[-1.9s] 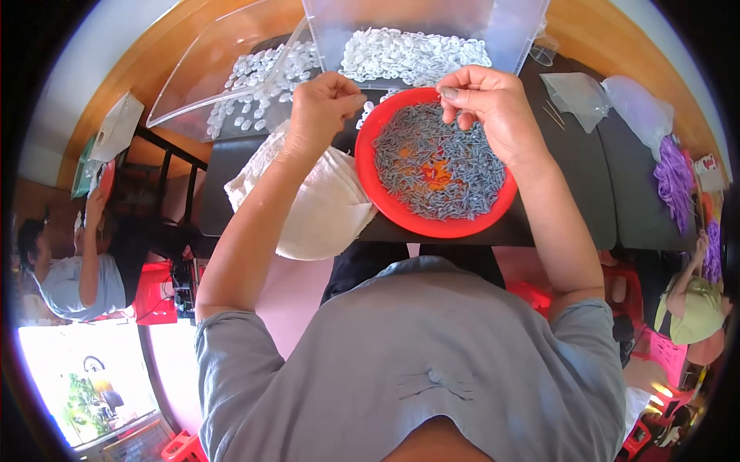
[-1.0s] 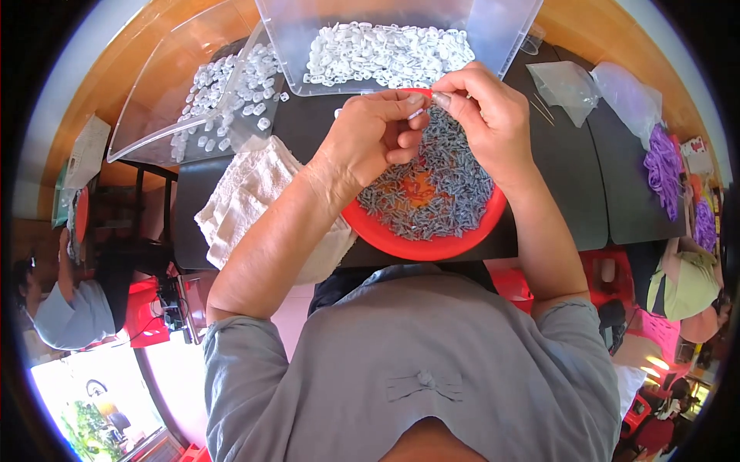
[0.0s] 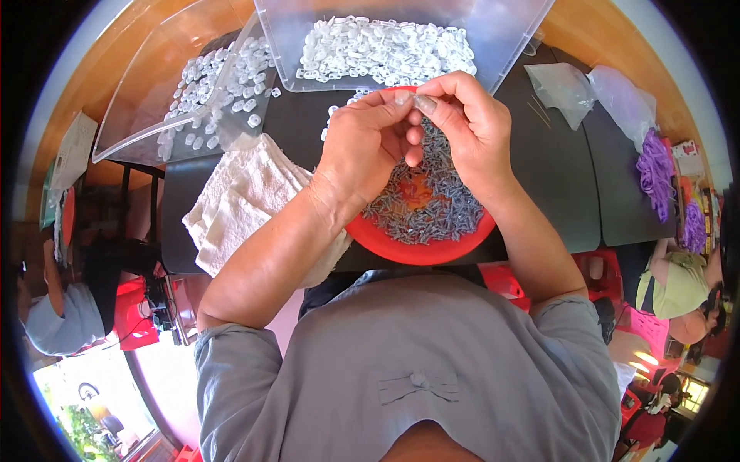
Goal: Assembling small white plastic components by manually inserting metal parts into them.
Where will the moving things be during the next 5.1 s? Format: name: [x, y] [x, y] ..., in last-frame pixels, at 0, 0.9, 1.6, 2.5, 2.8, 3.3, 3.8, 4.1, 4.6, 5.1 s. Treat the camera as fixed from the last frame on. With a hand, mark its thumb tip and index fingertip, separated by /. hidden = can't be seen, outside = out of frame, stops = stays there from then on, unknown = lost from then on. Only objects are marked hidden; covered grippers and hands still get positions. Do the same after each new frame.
left hand: [404, 97]/[418, 105] [404, 92]/[409, 96] [409, 101]/[411, 100] [404, 100]/[407, 100] [408, 99]/[410, 102] [410, 102]/[410, 107] [408, 103]/[409, 111] stops

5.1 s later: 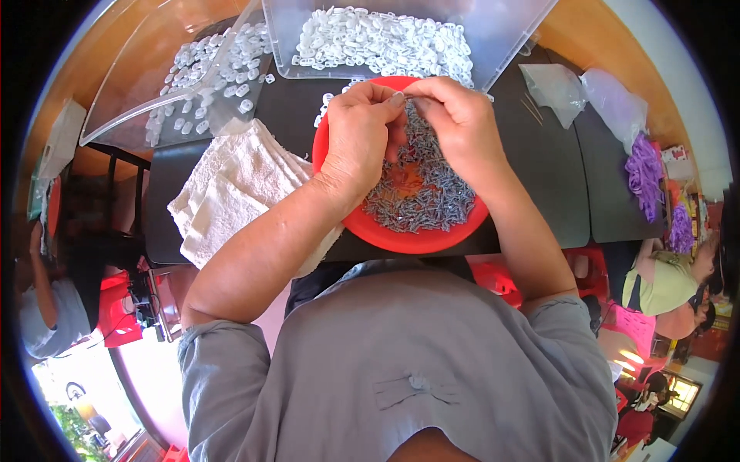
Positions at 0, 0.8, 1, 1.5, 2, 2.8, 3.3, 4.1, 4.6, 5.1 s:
small white plastic insert: hidden [408, 96] [405, 96] [401, 93] hidden hidden hidden hidden [406, 70] [418, 96]
white plastic shell: hidden hidden [412, 28] [407, 25] [403, 38] [366, 93] [414, 70] [416, 72] [414, 66] [423, 89]
left hand: [398, 94]/[400, 103] [408, 99]/[408, 107] [407, 97]/[407, 106] [405, 95]/[404, 102] [376, 74]/[378, 78] [360, 50]/[364, 49] [376, 63]/[384, 65] [393, 75]/[395, 79] [403, 74]/[406, 77] [430, 107]/[426, 80]
right hand: [425, 99]/[413, 85] [413, 22]/[407, 17] [418, 27]/[406, 26] [409, 28]/[404, 18] [404, 45]/[405, 39] [369, 98]/[365, 90] [417, 68]/[408, 60] [424, 70]/[413, 59] [431, 67]/[416, 62] [435, 81]/[424, 92]

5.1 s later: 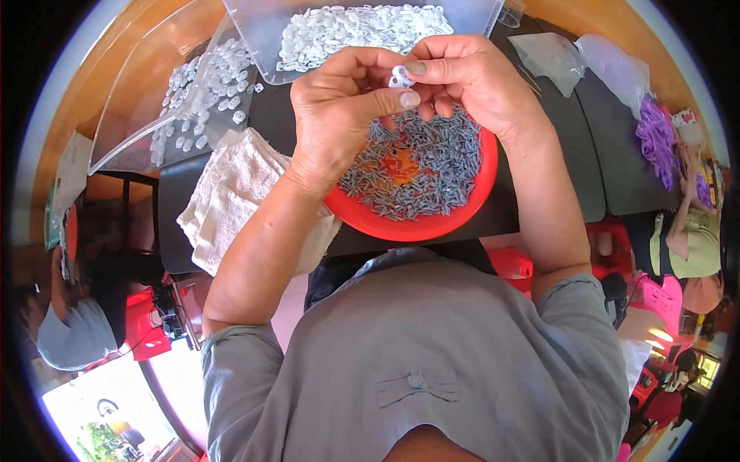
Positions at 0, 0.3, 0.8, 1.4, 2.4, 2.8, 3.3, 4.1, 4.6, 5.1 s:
small white plastic insert: hidden hidden hidden hidden hidden hidden [330, 81] hidden hidden [382, 69]
small metal spring: hidden hidden hidden hidden [391, 107] [389, 108] [384, 92] hidden hidden [388, 68]
left hand: [410, 91]/[403, 64] [412, 93]/[399, 66] [413, 98]/[398, 73] [413, 99]/[397, 75] [289, 77]/[291, 67] [309, 117]/[300, 109] [322, 88]/[322, 79] [389, 86]/[388, 85] [379, 72]/[388, 80] [381, 72]/[380, 67]
right hand: [411, 64]/[404, 77] [410, 65]/[403, 81] [405, 73]/[402, 89] [409, 73]/[404, 92] [402, 102]/[408, 94] [401, 107]/[406, 106] [395, 94]/[397, 98] [406, 79]/[408, 94] [410, 72]/[401, 64] [397, 70]/[392, 65]

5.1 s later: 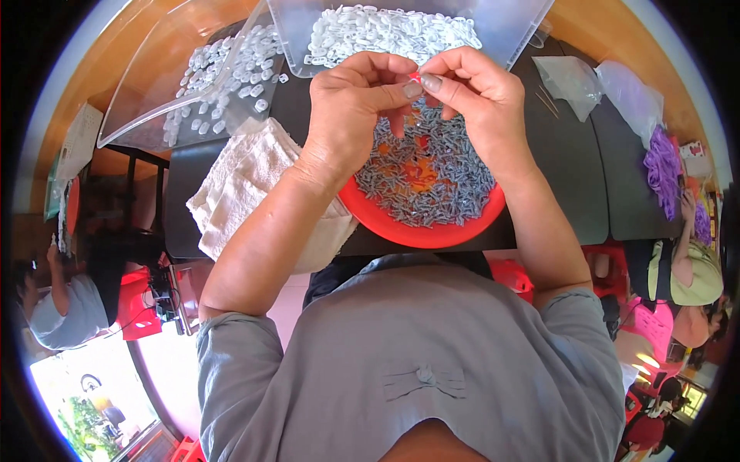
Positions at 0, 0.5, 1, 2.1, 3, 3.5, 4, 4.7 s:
left hand: [413, 79]/[412, 74] [417, 78]/[416, 86] [406, 76]/[408, 83] [407, 84]/[409, 90] [405, 84]/[407, 89] [404, 91]/[406, 97] [395, 85]/[398, 95] [404, 85]/[406, 93]
right hand: [429, 79]/[424, 74] [429, 76]/[428, 67] [433, 77]/[433, 70] [420, 81]/[421, 81] [435, 84]/[426, 76] [427, 92]/[419, 86] [452, 53]/[444, 42] [459, 30]/[455, 28]

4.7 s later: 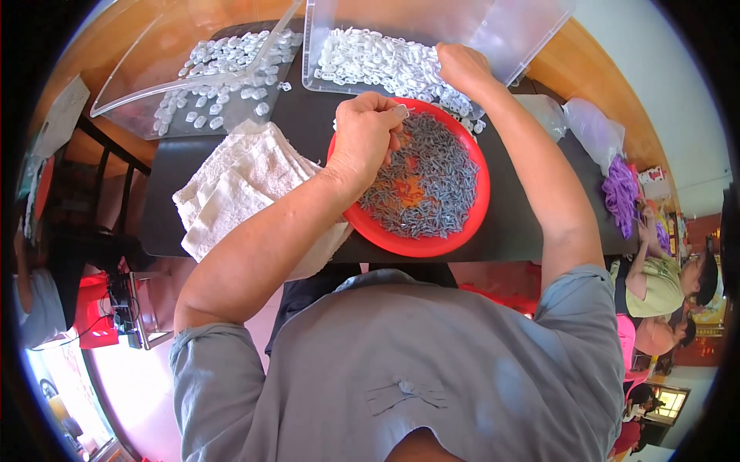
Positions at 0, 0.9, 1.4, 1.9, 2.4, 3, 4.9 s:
small white plastic insert: [402, 109] [408, 103] [407, 102] [407, 101] [410, 103] [432, 120] hidden
white plastic shell: hidden [432, 95] [424, 101] [423, 101] [416, 102] [434, 112] hidden
left hand: [404, 109]/[404, 116] [402, 100]/[404, 109] [404, 103]/[406, 111] [406, 101]/[406, 109] [407, 102]/[407, 111] [438, 126]/[431, 106] outside
right hand: [449, 65]/[445, 63] [440, 94]/[429, 88] [432, 101]/[424, 93] [429, 101]/[423, 91] [430, 99]/[416, 92] [444, 107]/[432, 108] [401, 181]/[397, 168]

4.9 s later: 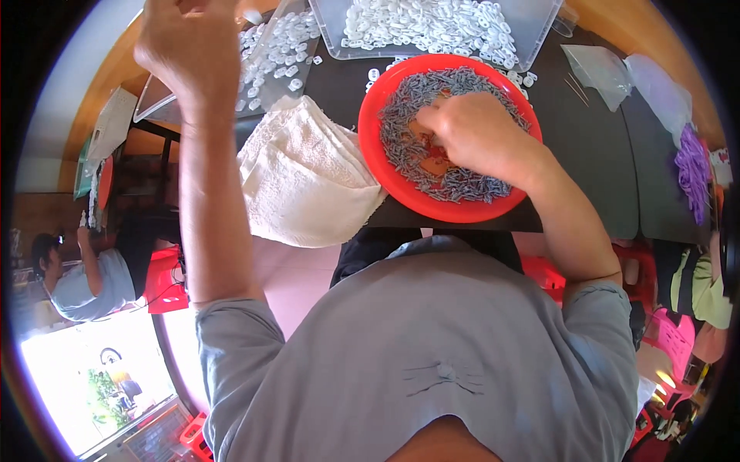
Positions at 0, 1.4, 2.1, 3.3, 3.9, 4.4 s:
small white plastic insert: hidden [430, 51] [447, 57] hidden [438, 55] [434, 55]
left hand: outside [417, 47]/[421, 47] [439, 59]/[442, 65] [434, 60]/[443, 65] [435, 57]/[441, 55] [433, 58]/[436, 55]
right hand: [442, 142]/[436, 128] [462, 59]/[444, 44] [461, 54]/[442, 48] [458, 60]/[450, 51] [452, 55]/[446, 57] [452, 56]/[451, 54]

